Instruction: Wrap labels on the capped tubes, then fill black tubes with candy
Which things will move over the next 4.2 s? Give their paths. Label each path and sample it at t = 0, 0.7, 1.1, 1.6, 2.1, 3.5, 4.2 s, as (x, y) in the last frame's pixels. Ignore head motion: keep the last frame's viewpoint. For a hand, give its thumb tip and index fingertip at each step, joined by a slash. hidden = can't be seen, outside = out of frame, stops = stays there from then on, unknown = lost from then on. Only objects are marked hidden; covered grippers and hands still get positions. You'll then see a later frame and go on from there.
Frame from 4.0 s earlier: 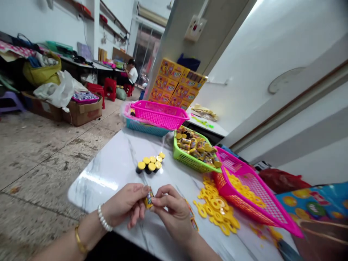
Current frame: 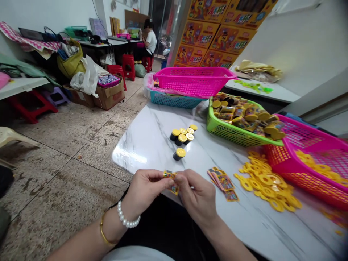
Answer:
black tube with yellow cap: (179, 154) (184, 154) (181, 158) (178, 162) (178, 159) (179, 160) (183, 165)
colorful printed label sleeve: (171, 181) (166, 157) (167, 157) (170, 161) (172, 158) (179, 159) (182, 163)
left hand: (178, 180)/(174, 183) (160, 155)/(164, 156) (164, 153)/(166, 156) (169, 155)/(168, 158) (179, 159)/(175, 156) (191, 163)/(184, 160) (192, 150)/(180, 163)
right hand: (178, 172)/(174, 178) (189, 157)/(189, 147) (183, 161)/(185, 152) (180, 166)/(180, 158) (182, 165)/(181, 154) (183, 166)/(184, 162) (191, 167)/(190, 162)

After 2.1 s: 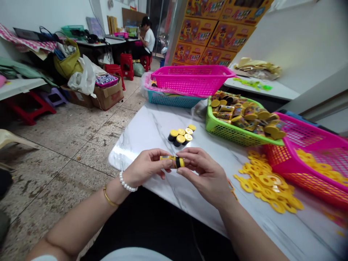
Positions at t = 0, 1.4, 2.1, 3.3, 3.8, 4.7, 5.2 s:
black tube with yellow cap: (175, 162) (180, 162) (183, 166) hidden hidden hidden hidden
colorful printed label sleeve: (169, 161) (176, 162) (179, 165) hidden hidden hidden hidden
colorful printed label sleeve: hidden hidden hidden (219, 179) (207, 174) (175, 168) (169, 168)
left hand: (175, 162)/(172, 158) (189, 166)/(182, 162) (189, 153)/(178, 165) (184, 163)/(179, 164) (196, 169)/(190, 171) (168, 164)/(167, 168) (172, 170)/(170, 173)
right hand: (179, 167)/(178, 156) (180, 168)/(182, 164) (189, 170)/(187, 164) (224, 177)/(221, 175) (211, 175)/(207, 173) (182, 162)/(183, 175) (177, 164)/(176, 171)

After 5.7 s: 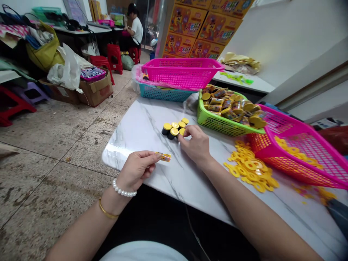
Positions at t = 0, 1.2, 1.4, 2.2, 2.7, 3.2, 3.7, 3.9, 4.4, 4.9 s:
black tube with yellow cap: (182, 133) (176, 150) (175, 149) (169, 152) (168, 151) (168, 156) (169, 159) (169, 159) (170, 157) (169, 155)
colorful printed label sleeve: (164, 157) (167, 150) (166, 149) (167, 152) (166, 150) (166, 156) (166, 158) (166, 156) (169, 156) (169, 155)
left hand: (165, 155)/(162, 159) (165, 145)/(162, 148) (169, 149)/(165, 142) (169, 147)/(166, 149) (171, 150)/(169, 143) (172, 149)/(166, 159) (169, 143)/(163, 152) (173, 152)/(171, 158) (170, 141)/(168, 162) (172, 143)/(170, 159)
right hand: (181, 136)/(185, 137) (177, 153)/(180, 147) (176, 156)/(178, 145) (174, 157)/(175, 149) (173, 157)/(176, 151) (170, 163)/(171, 160) (172, 158)/(168, 151) (176, 158)/(176, 156) (176, 156)/(171, 148) (174, 161)/(174, 153)

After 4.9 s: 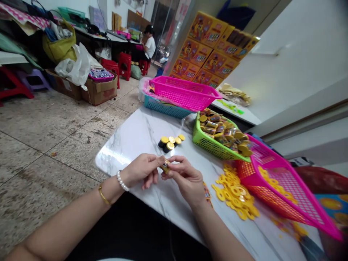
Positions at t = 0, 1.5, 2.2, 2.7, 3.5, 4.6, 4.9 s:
black tube with yellow cap: (169, 147) (171, 145) (175, 158) stops
colorful printed label sleeve: hidden hidden (202, 184) (192, 188) (165, 187) (159, 184) (156, 184)
left hand: (170, 156)/(165, 170) (173, 161)/(166, 166) (172, 164)/(166, 167) (185, 190)/(176, 187) (169, 176)/(166, 167) (163, 183)/(159, 187) (160, 180)/(157, 183)
right hand: (169, 173)/(170, 166) (169, 143)/(171, 139) (204, 182)/(201, 180) (194, 192)/(189, 192) (169, 181)/(165, 189) (165, 184)/(160, 197) (170, 161)/(172, 151)

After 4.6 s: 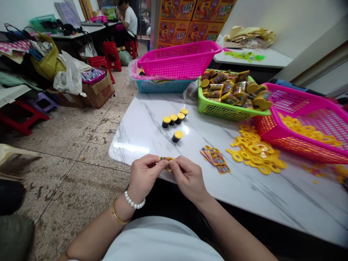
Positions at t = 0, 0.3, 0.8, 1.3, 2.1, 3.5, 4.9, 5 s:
black tube with yellow cap: (177, 136) (177, 136) (176, 141) (175, 141) (173, 145) (171, 143) (170, 148) (167, 146)
colorful printed label sleeve: (167, 162) (163, 163) (156, 149) (162, 141) (164, 144) (168, 143) (168, 149) (164, 147)
left hand: (169, 161)/(168, 165) (166, 159)/(165, 162) (157, 148)/(156, 148) (160, 139)/(157, 142) (164, 139)/(162, 145) (175, 148)/(177, 141) (170, 137)/(170, 146) (168, 133)/(169, 145)
right hand: (172, 161)/(171, 173) (175, 140)/(174, 131) (175, 138)/(176, 135) (177, 142)/(173, 134) (172, 149)/(172, 141) (173, 145)/(175, 144) (176, 143)/(177, 142) (175, 146)/(174, 139)

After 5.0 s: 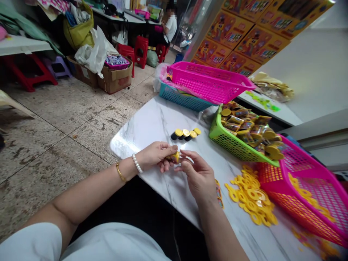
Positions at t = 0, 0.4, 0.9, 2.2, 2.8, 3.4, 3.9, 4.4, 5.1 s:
black tube with yellow cap: (174, 157) (178, 162) (218, 146) hidden hidden hidden hidden hidden hidden
colorful printed label sleeve: (171, 157) (177, 161) (217, 144) hidden hidden hidden hidden hidden hidden
colorful printed label sleeve: hidden hidden hidden hidden (212, 183) (177, 184) (176, 182) (173, 180) (168, 170)
left hand: (183, 146)/(175, 157) (185, 149)/(174, 159) (185, 148)/(176, 157) (191, 162)/(179, 162) (189, 176)/(177, 174) (183, 181)/(178, 181) (170, 172)/(164, 176) (167, 178)/(170, 179) (166, 170)/(164, 169)
right hand: (181, 161)/(182, 153) (182, 160)/(182, 159) (221, 148)/(224, 144) (219, 175)/(218, 168) (215, 184)/(212, 185) (184, 187)/(184, 181) (180, 173)/(174, 184) (180, 172)/(172, 183) (166, 175)/(165, 184)

